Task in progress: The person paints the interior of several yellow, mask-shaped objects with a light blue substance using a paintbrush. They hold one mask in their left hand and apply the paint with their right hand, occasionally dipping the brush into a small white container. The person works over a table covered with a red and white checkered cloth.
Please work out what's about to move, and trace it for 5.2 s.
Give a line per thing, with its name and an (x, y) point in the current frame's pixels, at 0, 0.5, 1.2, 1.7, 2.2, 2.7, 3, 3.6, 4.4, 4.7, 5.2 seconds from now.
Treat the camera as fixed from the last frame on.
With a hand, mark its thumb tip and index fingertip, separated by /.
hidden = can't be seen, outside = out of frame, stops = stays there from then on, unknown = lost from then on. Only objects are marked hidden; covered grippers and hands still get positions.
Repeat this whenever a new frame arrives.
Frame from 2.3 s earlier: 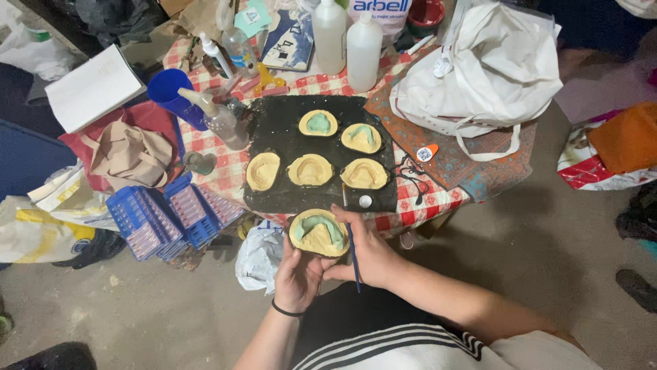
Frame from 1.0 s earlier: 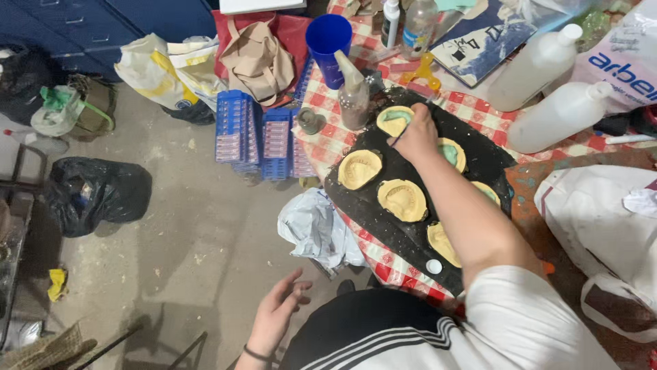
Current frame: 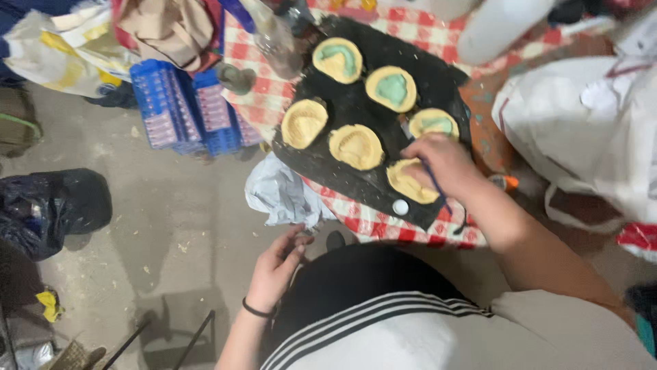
blue paintbrush: (430, 175) (412, 219) (420, 238) (412, 255) (407, 229) (441, 84) (427, 53) (411, 38) (435, 106) (472, 119) (443, 237)
small white bottle cap: (400, 207) (386, 203) (366, 198) (363, 189) (360, 186) (336, 210) (326, 213) (330, 211) (334, 206) (347, 182) (380, 190)
left hand: (301, 248)/(303, 227) (344, 243)/(346, 219) (364, 228)/(366, 195) (360, 216)/(355, 184) (354, 212)/(346, 182) (331, 228)/(323, 203) (322, 228)/(314, 206) (327, 222)/(317, 199) (333, 219)/(324, 197) (345, 202)/(334, 172) (380, 212)/(378, 186)
right hand: (402, 169)/(405, 156) (405, 212)/(394, 213) (395, 228)/(391, 211) (381, 245)/(375, 227) (372, 223)/(371, 214) (417, 89)/(415, 94) (408, 59)/(407, 70) (386, 54)/(389, 60) (414, 99)/(416, 102) (446, 111)/(434, 106) (405, 226)/(397, 217)

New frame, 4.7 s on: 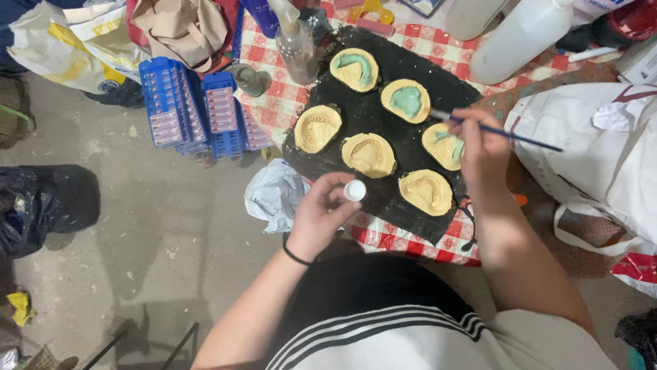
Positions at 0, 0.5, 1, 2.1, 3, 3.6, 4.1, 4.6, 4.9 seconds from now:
blue paintbrush: (493, 129) (468, 246) (524, 157) (514, 123) (509, 177) (462, 261) (423, 190) (388, 126) (379, 130)
small white bottle cap: (355, 190) (395, 204) (399, 214) (388, 233) (397, 224) (407, 222) (368, 214) (346, 220) (345, 220)
left hand: (360, 207)/(350, 176) (395, 219)/(395, 192) (400, 228)/(398, 203) (390, 247)/(388, 221) (401, 240)/(398, 215) (410, 239)/(407, 210) (372, 227)/(368, 203) (350, 233)/(344, 211) (348, 233)/(343, 210)
right hand: (467, 119)/(454, 115) (428, 232)/(419, 223) (492, 154)/(486, 156) (491, 119)/(486, 123) (485, 170)/(477, 171) (429, 243)/(424, 239) (410, 182)/(405, 189) (371, 134)/(372, 135) (364, 141)/(367, 142)

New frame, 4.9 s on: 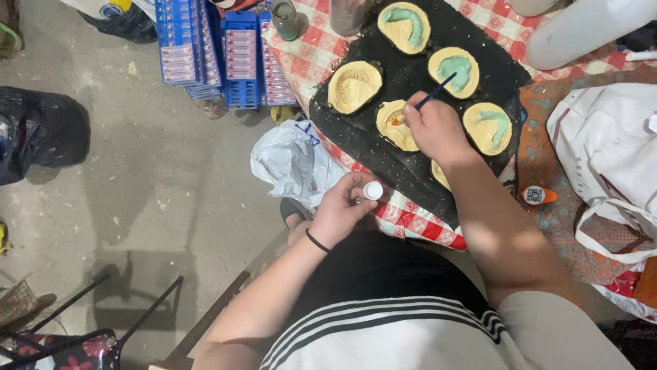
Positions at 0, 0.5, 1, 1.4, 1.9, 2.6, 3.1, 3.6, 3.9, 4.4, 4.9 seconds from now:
blue paintbrush: (426, 99) (450, 115) (443, 130) (427, 131) (453, 110) (441, 86) (475, 80) (483, 102) (449, 176) (432, 192) (448, 174)
small white bottle cap: (374, 190) (378, 193) (383, 197) (385, 199) (383, 197) (376, 195) (377, 195) (374, 173) (379, 171) (381, 176) (374, 172)
left hand: (375, 204)/(372, 179) (380, 208)/(377, 181) (384, 212)/(381, 186) (386, 214)/(386, 189) (383, 212)/(383, 187) (379, 209)/(376, 184) (380, 209)/(377, 183) (378, 189)/(372, 161) (382, 186)/(377, 159) (383, 186)/(380, 165) (379, 185)/(370, 162)
right hand: (408, 108)/(409, 111) (428, 114)/(423, 118) (424, 124)/(421, 129) (405, 129)/(406, 133) (444, 106)/(441, 114) (427, 83)/(427, 85) (454, 79)/(444, 88) (462, 96)/(456, 103) (407, 171)/(399, 170) (400, 184)/(399, 182) (408, 168)/(401, 173)

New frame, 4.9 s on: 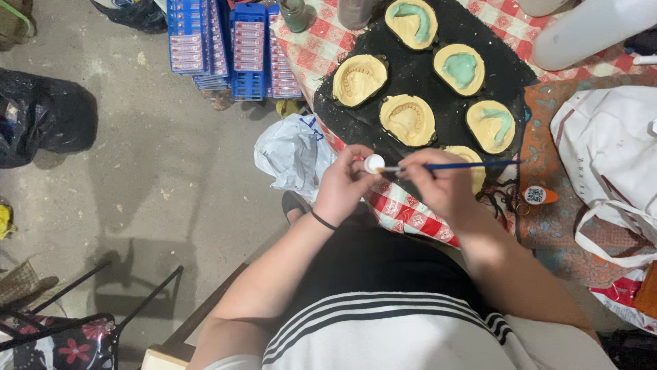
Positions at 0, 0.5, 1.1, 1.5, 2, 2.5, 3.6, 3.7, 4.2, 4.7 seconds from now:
blue paintbrush: (448, 166) (434, 93) (466, 107) (459, 132) (470, 152) (434, 185) (371, 33) (381, 29) (390, 47) (390, 51)
small white bottle cap: (375, 163) (362, 165) (365, 169) (373, 169) (372, 170) (372, 175) (323, 164) (320, 164) (327, 163) (326, 166)
left hand: (379, 176)/(371, 154) (372, 178)/(360, 154) (372, 182)/(362, 159) (379, 183)/(369, 159) (377, 183)/(368, 159) (372, 184)/(369, 159) (330, 176)/(319, 159) (327, 176)/(315, 159) (334, 176)/(323, 155) (332, 179)/(321, 159)
right hand: (408, 159)/(401, 165) (409, 95)/(406, 93) (447, 105)/(443, 110) (435, 127)/(435, 132) (443, 137)/(435, 146) (396, 176)/(395, 182) (347, 46)/(344, 57) (352, 41)/(348, 53) (362, 46)/(360, 54) (367, 44)/(369, 55)

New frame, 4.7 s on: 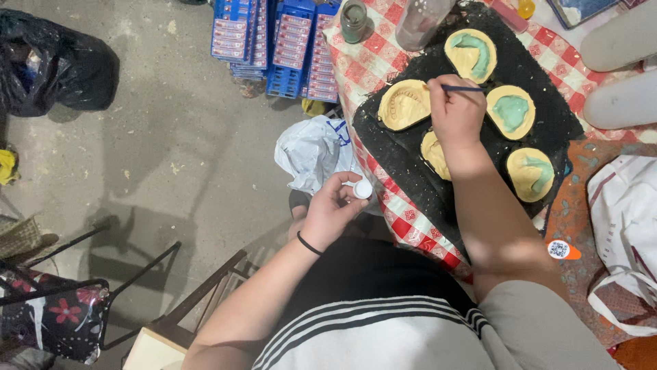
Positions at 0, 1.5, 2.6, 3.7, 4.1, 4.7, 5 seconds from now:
blue paintbrush: (454, 88) (453, 72) (455, 204) (450, 65) (430, 43) (465, 64) (465, 80)
small white bottle cap: (362, 189) (369, 193) (380, 186) (374, 192) (365, 190) (371, 193) (370, 196)
left hand: (367, 203)/(359, 181) (373, 207)/(367, 188) (381, 196)/(378, 167) (375, 204)/(370, 184) (367, 202)/(361, 183) (373, 205)/(368, 187) (372, 209)/(366, 189)
right hand: (432, 77)/(431, 87) (428, 75)/(426, 83) (407, 191)/(400, 198) (425, 71)/(419, 77) (410, 63)/(413, 71) (443, 78)/(443, 86) (442, 83)/(441, 91)

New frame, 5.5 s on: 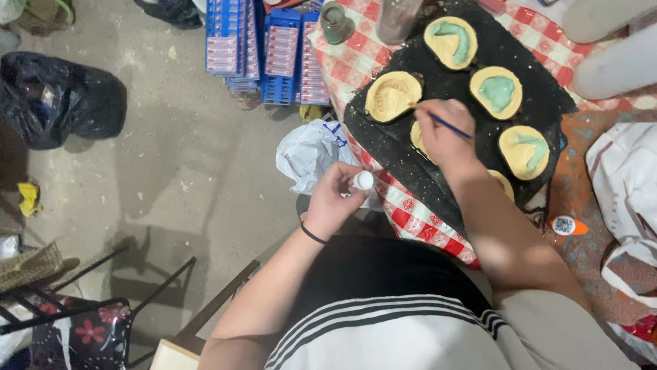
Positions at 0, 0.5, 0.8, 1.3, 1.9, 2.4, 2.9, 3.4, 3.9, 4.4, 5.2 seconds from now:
blue paintbrush: (442, 122) (490, 195) (554, 206) outside outside outside outside outside (444, 189) (248, 210) outside
small white bottle cap: (363, 180) (448, 184) (508, 187) outside outside outside outside outside hidden hidden hidden
left hand: (370, 191)/(362, 171) (447, 199)/(446, 168) (503, 212)/(514, 162) (487, 199)/(499, 157) (484, 195)/(494, 158) (475, 196)/(483, 162) (461, 197)/(468, 168) (412, 183)/(420, 185) (303, 219)/(299, 217) (195, 247)/(191, 236) (24, 278)/(20, 276)
right hand: (418, 109)/(417, 107) (463, 173)/(450, 169) (515, 184)/(524, 179) outside outside outside outside outside (416, 171)/(418, 158) (223, 208)/(219, 206) outside

